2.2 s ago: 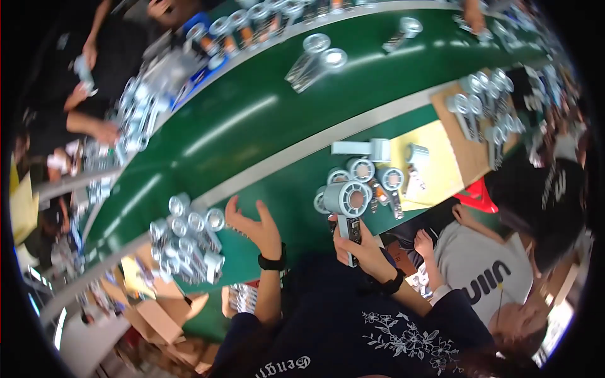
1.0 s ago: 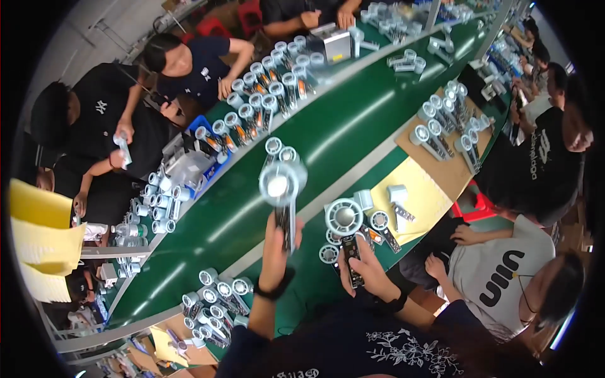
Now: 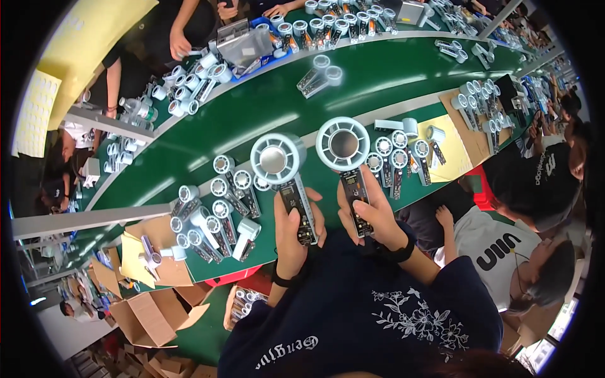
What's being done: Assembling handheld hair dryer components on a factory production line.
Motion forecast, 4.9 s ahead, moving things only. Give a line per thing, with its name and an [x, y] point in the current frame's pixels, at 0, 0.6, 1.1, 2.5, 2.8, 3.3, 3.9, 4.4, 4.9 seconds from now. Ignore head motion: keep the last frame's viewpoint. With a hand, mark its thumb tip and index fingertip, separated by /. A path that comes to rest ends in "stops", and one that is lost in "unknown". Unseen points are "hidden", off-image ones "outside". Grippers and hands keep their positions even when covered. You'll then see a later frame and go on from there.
light blue handheld dryer with exposed circuit board: [350, 168] [374, 173] [390, 171] [386, 168] [387, 167] [383, 175] [388, 177] [394, 175] [393, 162]
light blue handheld dryer with exposed circuit board: [287, 180] [337, 182] [382, 171] [382, 165] [378, 168] [369, 170] [386, 166] [390, 165] [389, 148]
left hand: [291, 207]/[299, 184] [332, 208]/[333, 181] [353, 202]/[351, 182] [353, 199]/[346, 175] [351, 200]/[345, 179] [347, 195]/[344, 175] [361, 193]/[355, 174] [367, 190]/[360, 171] [365, 177]/[362, 164]
right hand: [354, 200]/[344, 169] [379, 204]/[359, 172] [391, 202]/[372, 172] [389, 198]/[366, 169] [393, 195]/[368, 168] [384, 191]/[367, 171] [380, 200]/[379, 164] [386, 197]/[387, 162] [388, 183]/[385, 158]

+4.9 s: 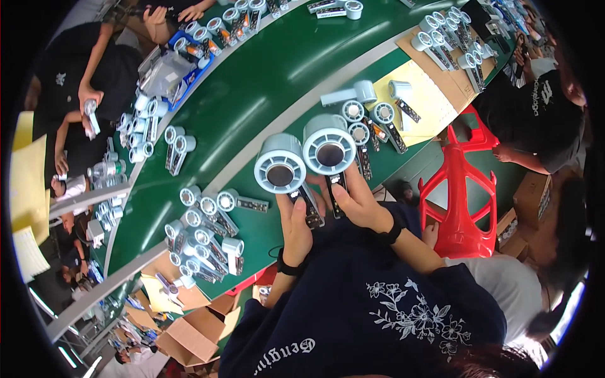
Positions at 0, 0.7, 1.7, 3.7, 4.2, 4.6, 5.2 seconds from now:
light blue handheld dryer with exposed circuit board: [332, 161] [432, 99] [408, 87] stops
light blue handheld dryer with exposed circuit board: [289, 180] [309, 133] [308, 143] stops
light blue handheld dryer with exposed circuit board: [215, 213] hidden [220, 206] [210, 252] [215, 250] [216, 246] [219, 241]
light blue handheld dryer with exposed circuit board: [237, 202] [237, 202] [238, 197] hidden [251, 219] [251, 219] [255, 215]
left hand: [297, 196]/[297, 173] [314, 155]/[308, 153] [240, 210]/[231, 213] [241, 256]/[242, 231] [244, 255]/[243, 228] [246, 252]/[239, 223] [246, 249]/[238, 219]
right hand: [333, 187]/[327, 154] [427, 110]/[430, 110] [256, 209]/[259, 198] unknown

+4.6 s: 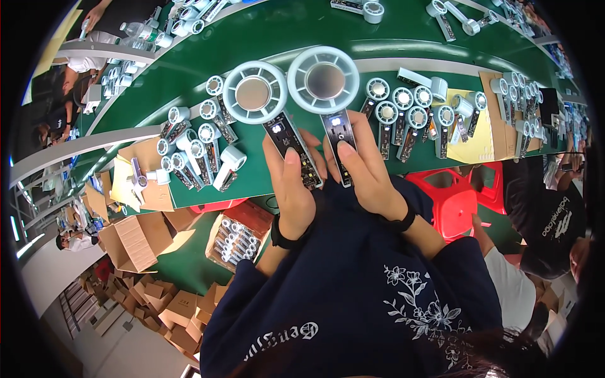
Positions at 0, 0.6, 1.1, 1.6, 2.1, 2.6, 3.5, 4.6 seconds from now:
light blue handheld dryer with exposed circuit board: [270, 117] [277, 113] [279, 114] [296, 125] [271, 150] [298, 120] [336, 86] [353, 99]
light blue handheld dryer with exposed circuit board: [332, 110] [338, 108] [342, 112] [352, 112] [333, 132] [360, 120] [477, 104] [487, 118]
light blue handheld dryer with exposed circuit board: [440, 17] [440, 17] [440, 17] [440, 17] [440, 17] [440, 17] [440, 17] outside
light blue handheld dryer with exposed circuit board: [465, 22] [465, 22] [465, 22] [465, 22] [465, 22] [465, 22] [465, 22] outside
left hand: [288, 149]/[288, 119] [291, 147]/[290, 114] [291, 147]/[292, 116] [306, 152]/[300, 126] [285, 169]/[270, 139] [309, 144]/[310, 111] [341, 102]/[338, 103] [337, 31]/[331, 35]
right hand: [343, 144]/[329, 118] [348, 143]/[333, 117] [353, 141]/[337, 113] [360, 144]/[351, 117] [337, 155]/[330, 119] [363, 143]/[360, 118] [465, 116]/[465, 115] [384, 23]/[386, 12]

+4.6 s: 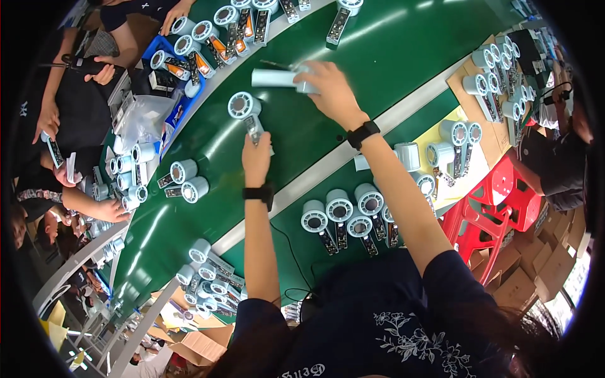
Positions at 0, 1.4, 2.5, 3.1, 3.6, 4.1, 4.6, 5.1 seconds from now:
light blue handheld dryer with exposed circuit board: [249, 115] outside outside outside outside outside stops
light blue handheld dryer with exposed circuit board: [291, 78] [271, 239] [353, 377] [334, 362] [321, 355] [317, 361] stops
left hand: [264, 135]/[261, 139] [243, 263]/[250, 250] [298, 364]/[295, 339] [295, 369]/[293, 344] [290, 370]/[282, 342] [287, 372]/[277, 342] unknown
right hand: [309, 93]/[303, 77] [269, 180]/[273, 184] [358, 358]/[343, 337] [343, 359]/[330, 337] [337, 362]/[319, 337] [337, 365]/[316, 337] stops

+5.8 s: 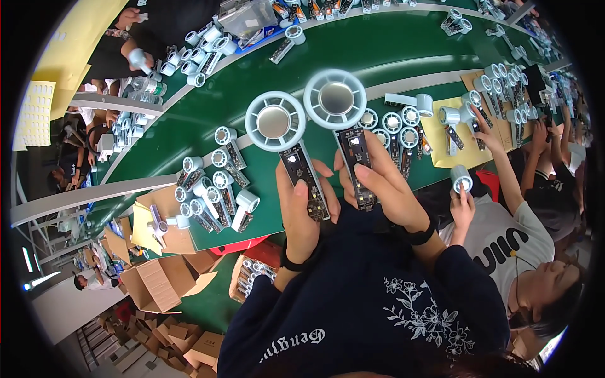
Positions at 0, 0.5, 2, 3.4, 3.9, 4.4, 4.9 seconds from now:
light blue handheld dryer with exposed circuit board: [287, 146] [294, 153] [306, 148] [326, 117] [382, 92] [374, 104] [378, 103]
light blue handheld dryer with exposed circuit board: [347, 127] [352, 128] [370, 131] [458, 114] [477, 124] [462, 117] [462, 117]
light blue handheld dryer with exposed circuit board: [289, 41] [289, 41] [289, 41] [289, 41] [289, 41] [289, 41] [201, 80]
left hand: [296, 179]/[302, 151] [304, 185]/[308, 154] [304, 163]/[309, 141] [316, 130]/[320, 127] [365, 101]/[366, 91] [346, 108]/[349, 105] [204, 105]/[194, 103]
right hand: [358, 166]/[343, 136] [362, 170]/[346, 136] [368, 154]/[365, 123] [433, 135]/[435, 116] [462, 141]/[467, 137] [465, 132]/[471, 128] [394, 151]/[387, 146]

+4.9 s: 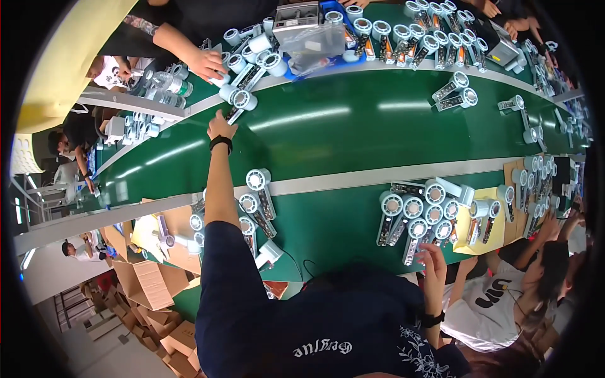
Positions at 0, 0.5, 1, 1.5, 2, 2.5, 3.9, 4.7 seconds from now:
light blue handheld dryer with exposed circuit board: [239, 106] [256, 165] [336, 341] outside outside outside outside outside
light blue handheld dryer with exposed circuit board: [260, 187] [260, 187] [260, 187] [280, 173] [327, 220] [340, 284] [368, 313] [369, 311]
left hand: [233, 122]/[222, 116] [299, 165]/[289, 159] [279, 203]/[261, 194] [292, 188]/[277, 182] [320, 229]/[336, 219] [346, 287]/[349, 256] [366, 317]/[369, 275] [364, 317]/[367, 274]
right hand: [429, 251]/[424, 243] [347, 208]/[339, 195] [363, 247]/[362, 234] [387, 295]/[378, 260] [402, 300]/[394, 261] [398, 310]/[388, 266] [395, 318]/[387, 280] [393, 316]/[385, 278]

